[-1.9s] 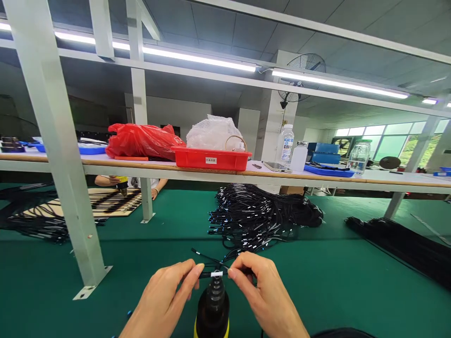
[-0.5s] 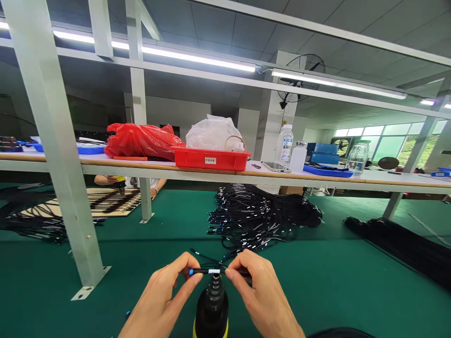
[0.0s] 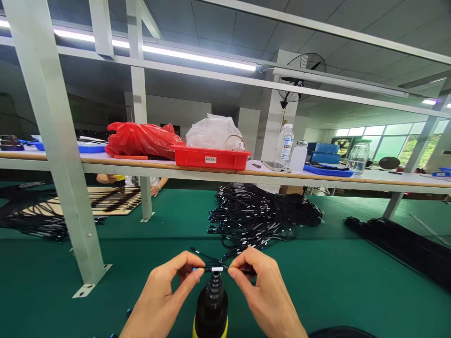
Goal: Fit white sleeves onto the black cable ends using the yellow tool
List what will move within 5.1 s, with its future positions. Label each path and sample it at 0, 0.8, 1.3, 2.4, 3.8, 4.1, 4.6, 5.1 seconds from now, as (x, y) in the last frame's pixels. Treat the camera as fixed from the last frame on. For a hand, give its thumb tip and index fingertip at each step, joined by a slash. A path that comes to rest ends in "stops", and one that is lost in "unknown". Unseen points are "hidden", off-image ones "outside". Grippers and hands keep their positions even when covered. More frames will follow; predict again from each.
left hand: (204, 266)/(202, 275) (205, 268)/(210, 276) (203, 271)/(205, 275) (202, 268)/(203, 275) (206, 266)/(205, 273) (207, 266)/(207, 273) (199, 264)/(200, 260) (197, 264)/(196, 256)
right hand: (235, 268)/(231, 279) (235, 265)/(234, 277) (232, 261)/(236, 282) (230, 263)/(236, 290) (233, 268)/(233, 280) (233, 269)/(234, 281) (230, 269)/(232, 289) (233, 269)/(227, 280)

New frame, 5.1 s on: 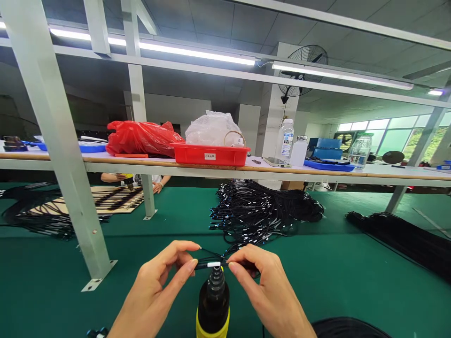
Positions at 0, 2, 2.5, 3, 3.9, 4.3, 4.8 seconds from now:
black cable with white sleeve: hidden outside (213, 294) (217, 267) (218, 262) stops
right hand: (233, 262)/(227, 272) outside/(220, 307) (230, 290)/(238, 298) (230, 265)/(240, 275) (229, 261)/(239, 269) (230, 262)/(235, 270) (233, 260)/(231, 273)

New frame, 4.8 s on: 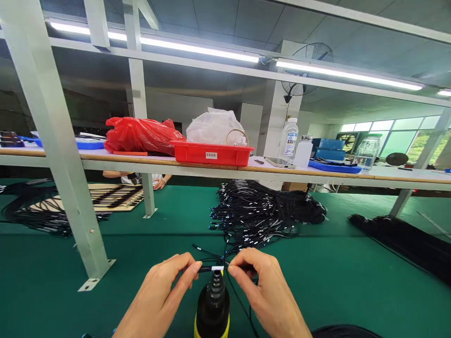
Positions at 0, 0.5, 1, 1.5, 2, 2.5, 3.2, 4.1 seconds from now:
left hand: (200, 261)/(192, 287) (202, 265)/(199, 275) (200, 260)/(193, 282) (202, 265)/(199, 268) (202, 265)/(199, 272) (202, 264)/(204, 261) (206, 267)/(207, 266) (200, 261)/(196, 283)

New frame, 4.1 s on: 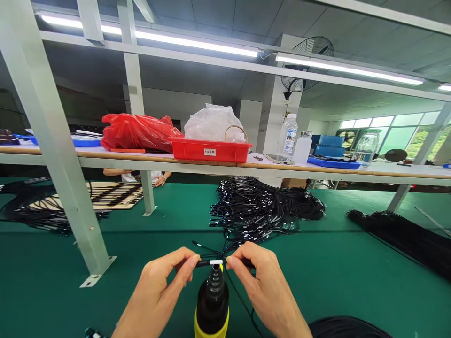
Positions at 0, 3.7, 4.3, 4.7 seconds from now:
black cable with white sleeve: (216, 262) (210, 236) stops
right hand: (230, 255)/(232, 274) (225, 266)/(233, 277) (228, 259)/(233, 270) (229, 260)/(233, 271)

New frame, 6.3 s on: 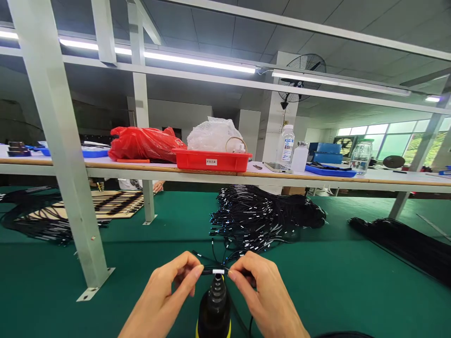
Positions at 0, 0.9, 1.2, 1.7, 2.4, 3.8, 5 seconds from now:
left hand: (202, 263)/(197, 285) (205, 271)/(209, 274) (205, 264)/(206, 278) (204, 267)/(206, 272) (206, 264)/(198, 287) (205, 259)/(205, 272) (207, 268)/(210, 267)

